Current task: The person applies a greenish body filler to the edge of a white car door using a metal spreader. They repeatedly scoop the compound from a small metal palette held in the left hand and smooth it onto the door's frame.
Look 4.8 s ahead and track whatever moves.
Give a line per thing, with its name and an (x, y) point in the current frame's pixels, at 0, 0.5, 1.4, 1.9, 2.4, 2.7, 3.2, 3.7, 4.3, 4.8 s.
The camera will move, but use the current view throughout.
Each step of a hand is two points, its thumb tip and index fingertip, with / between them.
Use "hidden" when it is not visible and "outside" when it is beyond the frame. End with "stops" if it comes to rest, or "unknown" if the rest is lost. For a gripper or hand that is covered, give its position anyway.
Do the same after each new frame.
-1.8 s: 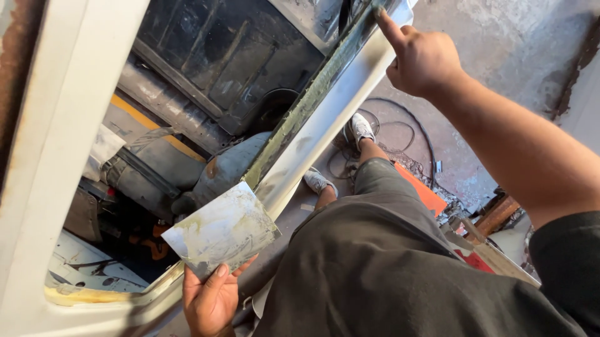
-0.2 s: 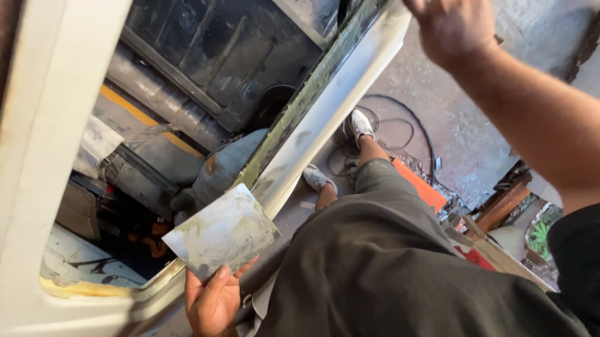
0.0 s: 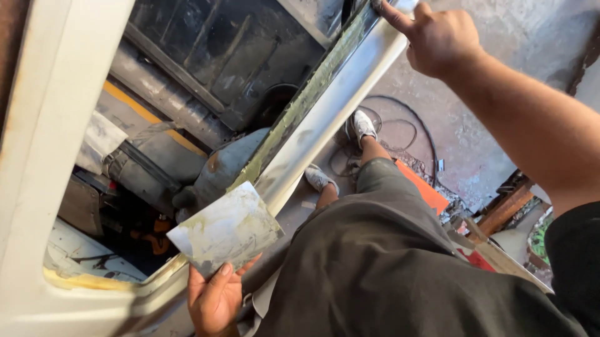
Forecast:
right hand: (416, 37)/(385, 1) (430, 17)/outside (414, 34)/outside (398, 61)/(380, 6) (441, 22)/outside (399, 67)/(373, 33) (430, 38)/(402, 2) (405, 52)/(375, 20) (404, 66)/(401, 52) (427, 14)/outside

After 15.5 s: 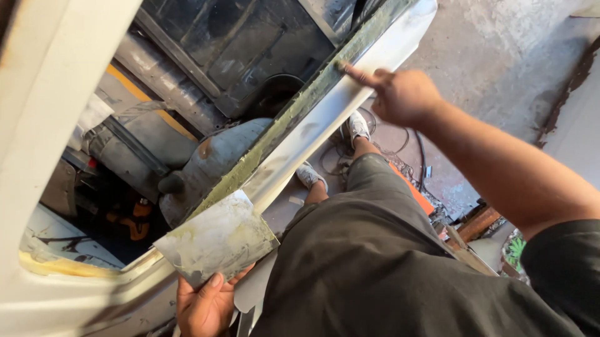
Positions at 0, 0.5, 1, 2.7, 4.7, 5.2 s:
filler-smeared metal palette: (217, 240) (212, 243) (210, 250) (207, 251) (213, 241) (210, 244)
left hand: (218, 278)/(195, 241) (215, 282)/(193, 246) (211, 290)/(189, 253) (209, 291)/(186, 253) (212, 280)/(189, 241) (210, 283)/(184, 242)
right hand: (389, 89)/(352, 59) (367, 94)/(343, 73) (432, 44)/(398, 6) (400, 59)/(406, 52) (441, 36)/(403, 2) unknown

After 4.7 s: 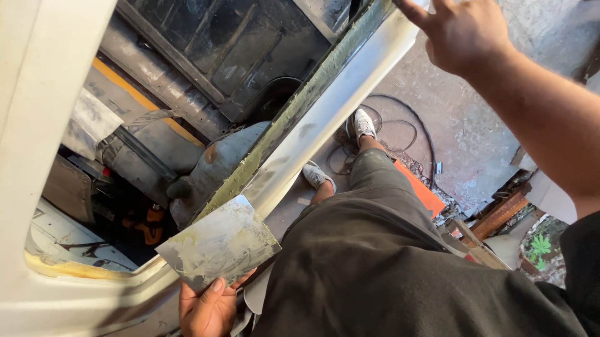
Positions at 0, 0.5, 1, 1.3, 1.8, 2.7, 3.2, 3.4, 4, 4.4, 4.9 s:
filler-smeared metal palette: (219, 244) (217, 247) (208, 255) (207, 258) (219, 257) (222, 250) (224, 250) (223, 252) (221, 256) (224, 256) (217, 257)
left hand: (219, 283)/(197, 245) (218, 285)/(192, 246) (210, 294)/(181, 254) (209, 296)/(180, 256) (220, 295)/(198, 256) (224, 287)/(202, 247) (225, 289)/(200, 248) (223, 290)/(200, 250) (222, 295)/(200, 258) (225, 294)/(205, 259) (218, 295)/(198, 259)

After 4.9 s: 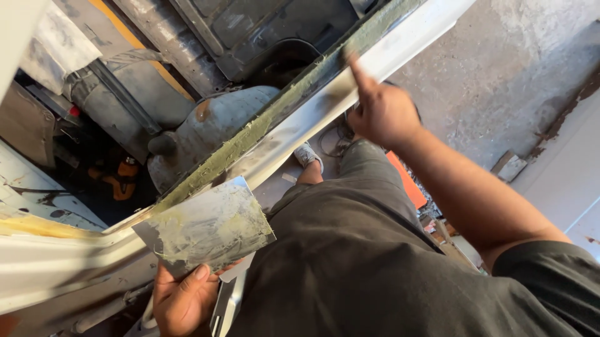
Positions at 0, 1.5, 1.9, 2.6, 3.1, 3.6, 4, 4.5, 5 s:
filler-smeared metal palette: (205, 228) (202, 236) (200, 241) (194, 249) stops
left hand: (203, 270)/(183, 227) (199, 278)/(180, 238) (197, 284)/(179, 245) (193, 292)/(169, 250) (195, 284)/(170, 248) (191, 289)/(172, 251) (193, 289)/(171, 248) (192, 287)/(170, 246) (191, 286)/(166, 246)
right hand: (361, 112)/(350, 52) (340, 126)/(305, 85) (357, 114)/(349, 49) (387, 89)/(357, 37) (326, 116)/(286, 97) (395, 74)/(357, 35) (329, 124)/(298, 77) (358, 98)/(328, 60) (358, 100)/(324, 61)

